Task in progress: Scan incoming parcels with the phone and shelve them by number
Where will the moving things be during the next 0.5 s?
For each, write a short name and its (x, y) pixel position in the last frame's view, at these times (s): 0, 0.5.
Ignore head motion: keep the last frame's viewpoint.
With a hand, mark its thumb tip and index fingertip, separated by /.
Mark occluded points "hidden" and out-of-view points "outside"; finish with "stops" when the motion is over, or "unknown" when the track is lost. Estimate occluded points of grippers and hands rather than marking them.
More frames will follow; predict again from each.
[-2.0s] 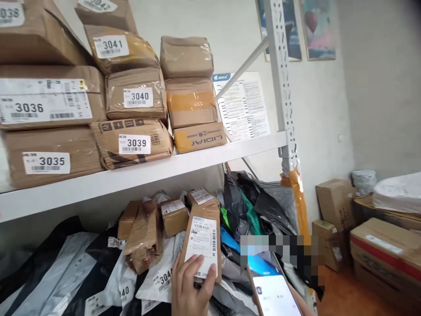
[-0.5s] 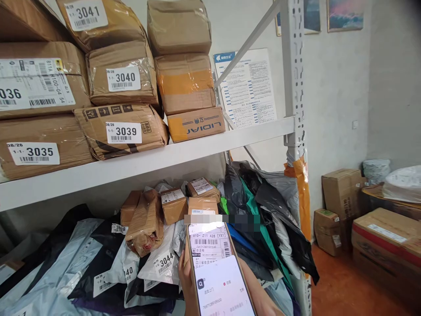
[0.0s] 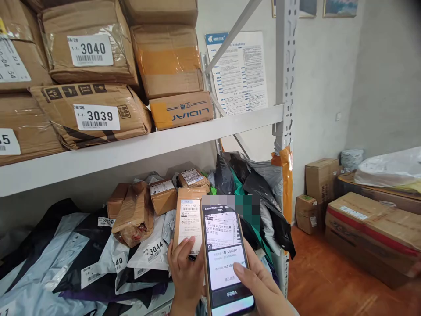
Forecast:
right hand: (232, 261)/(217, 229) (237, 273)/(232, 224)

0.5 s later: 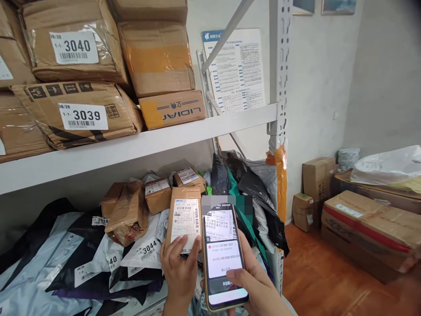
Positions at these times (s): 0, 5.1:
small cardboard box: (158, 194) (180, 201)
left hand: (190, 244)/(198, 239) (166, 220)/(169, 201)

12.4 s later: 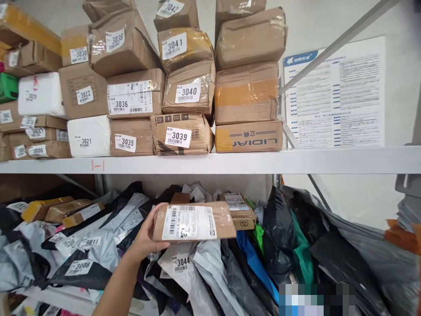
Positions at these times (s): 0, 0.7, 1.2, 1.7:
long tape-wrapped brown parcel: (193, 221) (204, 226) (195, 212) (194, 211)
left hand: (171, 239)/(165, 206) (172, 229)/(190, 200) (174, 224)/(197, 198) (176, 225)/(198, 199)

